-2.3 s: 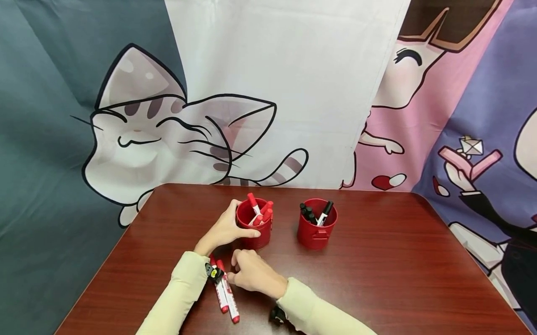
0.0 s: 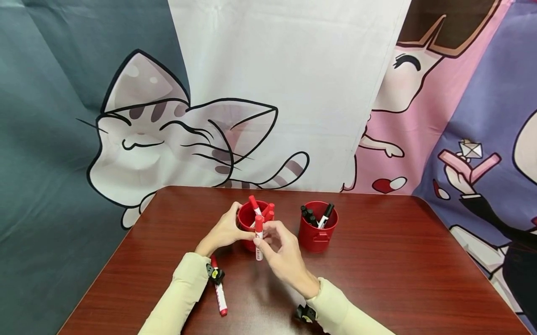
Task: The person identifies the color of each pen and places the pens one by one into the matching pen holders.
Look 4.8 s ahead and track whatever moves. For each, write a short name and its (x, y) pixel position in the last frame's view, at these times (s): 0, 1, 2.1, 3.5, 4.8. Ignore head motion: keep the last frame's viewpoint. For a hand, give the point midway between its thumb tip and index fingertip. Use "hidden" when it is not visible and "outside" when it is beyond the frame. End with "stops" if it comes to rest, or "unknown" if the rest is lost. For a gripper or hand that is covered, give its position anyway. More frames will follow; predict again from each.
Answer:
red marker with white barrel: (259, 238) (261, 191) hidden hidden hidden
red marker with white barrel: (219, 287) (219, 287) (219, 287) (219, 285) (253, 279)
right hand: (256, 238) (259, 189) (254, 204) (214, 283) (249, 281)

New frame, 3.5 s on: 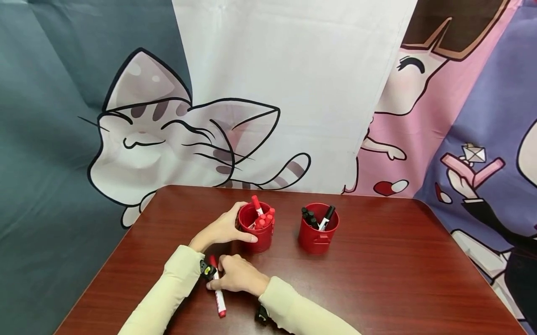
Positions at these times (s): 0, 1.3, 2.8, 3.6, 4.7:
red marker with white barrel: (218, 287) (253, 280) (263, 206) (251, 200) hidden
right hand: (213, 284) (249, 282) (261, 208) (250, 201) (249, 205)

